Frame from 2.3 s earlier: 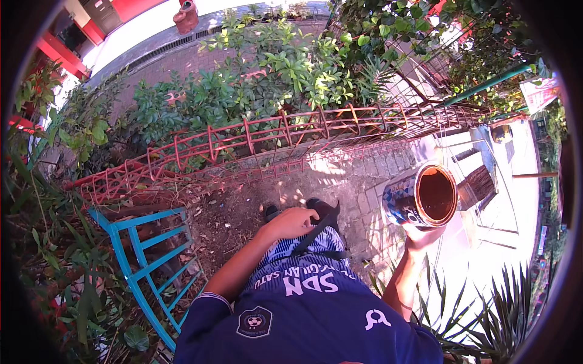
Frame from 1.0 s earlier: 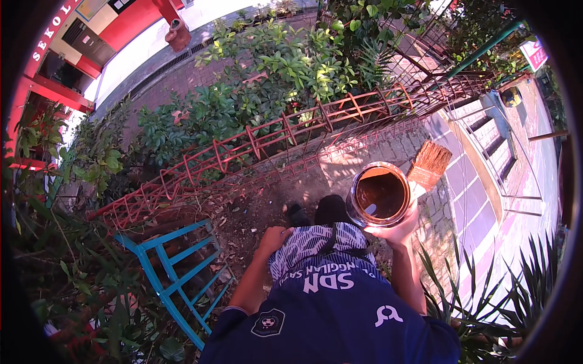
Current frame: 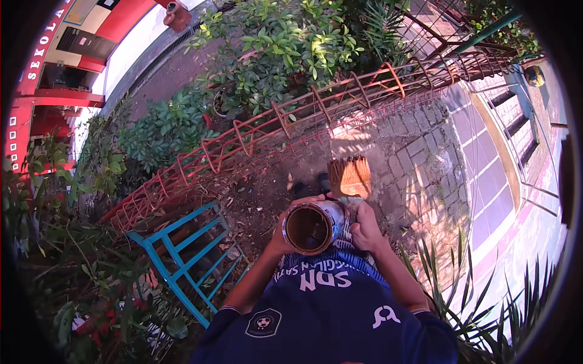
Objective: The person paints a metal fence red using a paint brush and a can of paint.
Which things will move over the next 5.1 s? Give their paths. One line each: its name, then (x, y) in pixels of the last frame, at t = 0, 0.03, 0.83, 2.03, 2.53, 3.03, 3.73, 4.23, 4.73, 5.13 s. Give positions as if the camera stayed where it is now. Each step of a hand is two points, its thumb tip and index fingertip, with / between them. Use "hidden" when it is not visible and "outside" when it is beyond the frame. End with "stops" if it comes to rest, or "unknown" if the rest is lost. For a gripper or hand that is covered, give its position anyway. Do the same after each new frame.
blue patterned paint can: (312, 227) (312, 226) (261, 254) (217, 262) (258, 238) (278, 214) (279, 207) (280, 205) (281, 204) (284, 203)
paint brush: (350, 185) (351, 182) (351, 185) (366, 224) (344, 186) (332, 139) (324, 123) (336, 119) (331, 121) (331, 120)
left hand: (324, 251)/(317, 200) (324, 250)/(314, 200) (281, 270)/(249, 241) (238, 268)/(209, 246) (277, 254)/(254, 222) (289, 232)/(277, 197) (288, 224)/(276, 193) (290, 222)/(279, 193) (290, 220)/(280, 192) (293, 219)/(284, 191)
right hand: (337, 230)/(342, 202) (343, 216)/(343, 198) (350, 186)/(357, 193) (371, 229)/(363, 240) (347, 194)/(343, 206) (334, 149)/(331, 154) (325, 134)/(325, 139) (341, 130)/(337, 136) (333, 131)/(333, 135) (334, 132)/(334, 137)

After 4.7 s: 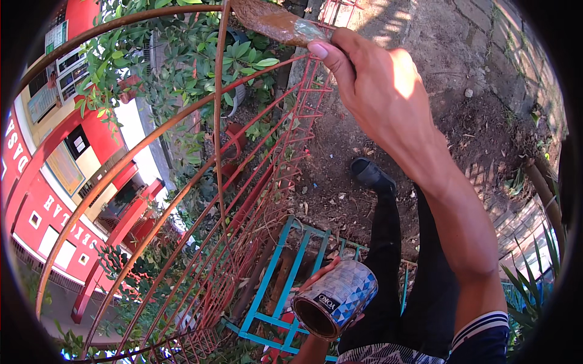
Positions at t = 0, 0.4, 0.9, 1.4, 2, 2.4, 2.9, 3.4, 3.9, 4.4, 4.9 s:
blue patterned paint can: (334, 299) (340, 296) (337, 292) (343, 289) (350, 285) (353, 285) (352, 280) (357, 276) (354, 274) (359, 267) (363, 268)
paint brush: (281, 25) (277, 25) (326, 10) (285, 40) outside (292, 49) (307, 1) (297, 51) (314, 7) (307, 40) (308, 27)
left hand: (366, 316)/(323, 272) (370, 313)/(328, 268) (367, 307)/(326, 263) (372, 309)/(333, 262) (378, 306)/(341, 256) (382, 304)/(346, 255) (381, 302)/(343, 252) (386, 297)/(348, 246) (383, 293)/(346, 244) (387, 288)/(350, 239) (385, 289)/(354, 242)
right hand: (315, 50)/(336, 52) (321, 45)/(341, 56) (340, 13)/(366, 53) (321, 68)/(339, 70) (342, 3)/(362, 20) (328, 61)/(343, 73) (348, 15)/(357, 26) (328, 59)/(343, 67) (348, 19)/(356, 31) (334, 48)/(344, 54) (331, 36)/(343, 45)

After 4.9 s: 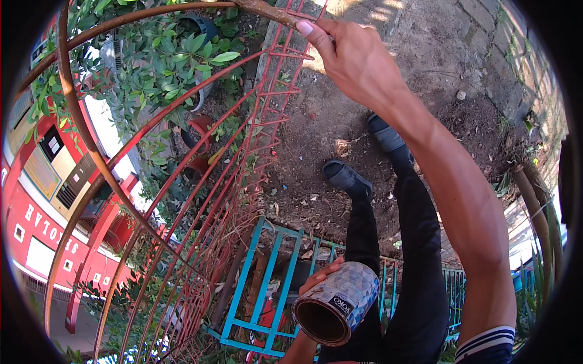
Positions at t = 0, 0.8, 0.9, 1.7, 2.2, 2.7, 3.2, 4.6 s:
blue patterned paint can: (336, 303) (345, 299) (348, 298) (354, 300) (351, 302) (347, 303) (347, 301) (347, 306)
paint brush: (271, 12) hidden hidden (278, 42) (280, 31) (282, 22) outside (268, 70)
left hand: (360, 322)/(326, 278) (345, 302)/(338, 271) (346, 302)/(339, 270) (350, 304)/(346, 271) (342, 302)/(343, 272) (346, 302)/(343, 275) (344, 301)/(340, 275) (345, 302)/(341, 281)
right hand: (303, 24)/(319, 35) outside/(356, 11) outside/(362, 6) (299, 48)/(319, 39) (340, 6)/(352, 15) (302, 21)/(304, 53) outside (291, 89)/(303, 92)

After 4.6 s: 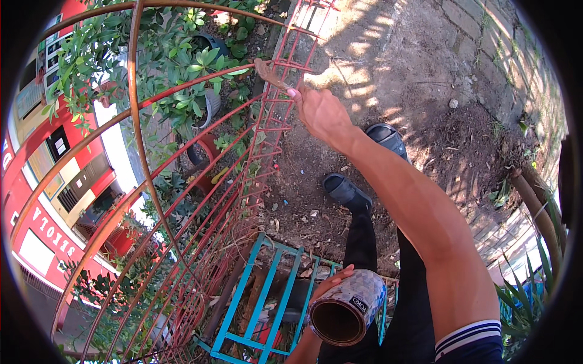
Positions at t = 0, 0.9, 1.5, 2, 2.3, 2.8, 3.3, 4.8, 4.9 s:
blue patterned paint can: (348, 308) (330, 309) (339, 308) (340, 306) (344, 306) (342, 307) (343, 307) (351, 307) (351, 308)
paint brush: (274, 78) (279, 76) (279, 79) (278, 82) (288, 71) hidden hidden (239, 134) (241, 127)
left hand: (346, 304)/(341, 280) (333, 310)/(329, 286) (337, 309)/(333, 284) (338, 307)/(336, 281) (340, 307)/(340, 281) (343, 307)/(342, 281) (342, 306)/(340, 281) (353, 308)/(349, 280) (353, 308)/(349, 280)
right hand: (294, 95)/(305, 100) (304, 65)/(319, 72) (312, 61)/(324, 68) (291, 92)/(305, 95) (294, 81)/(306, 75) (297, 75)/(314, 84) (304, 68)/(323, 83) (265, 149)/(282, 147) (269, 136)/(287, 137)

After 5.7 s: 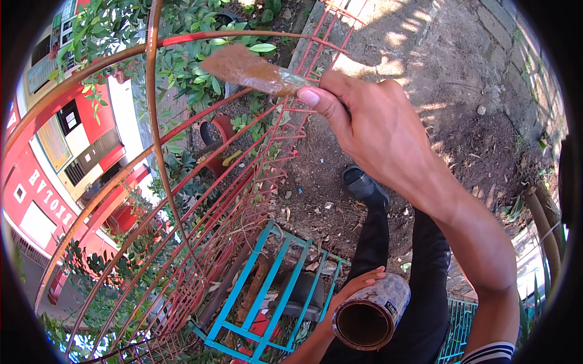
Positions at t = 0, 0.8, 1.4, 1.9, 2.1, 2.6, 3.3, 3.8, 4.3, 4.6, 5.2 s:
blue patterned paint can: (372, 311) (372, 311) (372, 313) (370, 313) (368, 314) (364, 314) (340, 314) (339, 311) (354, 312) (360, 314) (362, 314)
paint brush: (260, 76) (256, 66) (337, 14) (231, 136) (243, 41) (249, 38) (244, 117) (253, 98) (372, 82) (245, 105) (252, 147)
left hand: (373, 313)/(375, 281) (373, 313)/(372, 282) (375, 315)/(374, 283) (374, 317)/(372, 283) (372, 317)/(370, 283) (367, 316)/(365, 284) (345, 316)/(342, 287) (345, 314)/(342, 286) (358, 313)/(356, 287) (365, 314)/(362, 288) unknown
right hand: (305, 95)/(330, 103) (296, 93)/(326, 105) (343, 22)/(373, 73) (274, 147)/(314, 142) (290, 67)/(334, 87) (308, 51)/(349, 84) (277, 148)/(303, 146) (285, 121)/(313, 122) (375, 35)/(351, 89) (284, 120)/(294, 119) (285, 156)/(308, 155)

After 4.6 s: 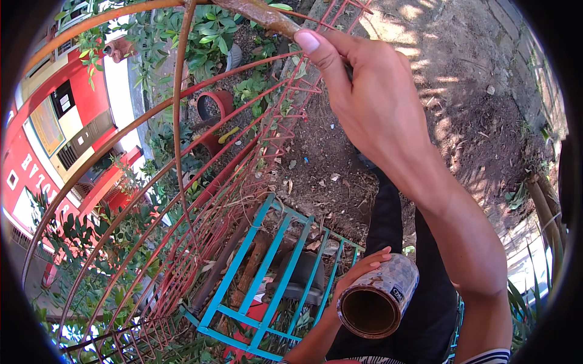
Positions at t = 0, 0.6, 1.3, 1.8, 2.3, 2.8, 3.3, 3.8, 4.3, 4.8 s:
paint brush: (264, 15) (267, 70) (276, 41) (283, 23) (293, 10) (320, 21) (314, 23) (308, 24) (308, 18) (317, 23)
right hand: (315, 26)/(320, 42) (310, 80)/(333, 89) outside/(350, 38) (327, 50)/(343, 70) (336, 22)/(347, 42) (337, 18)/(358, 65) outside/(350, 31) (336, 47)/(351, 67) (338, 37)/(348, 55) (339, 25)/(352, 59)

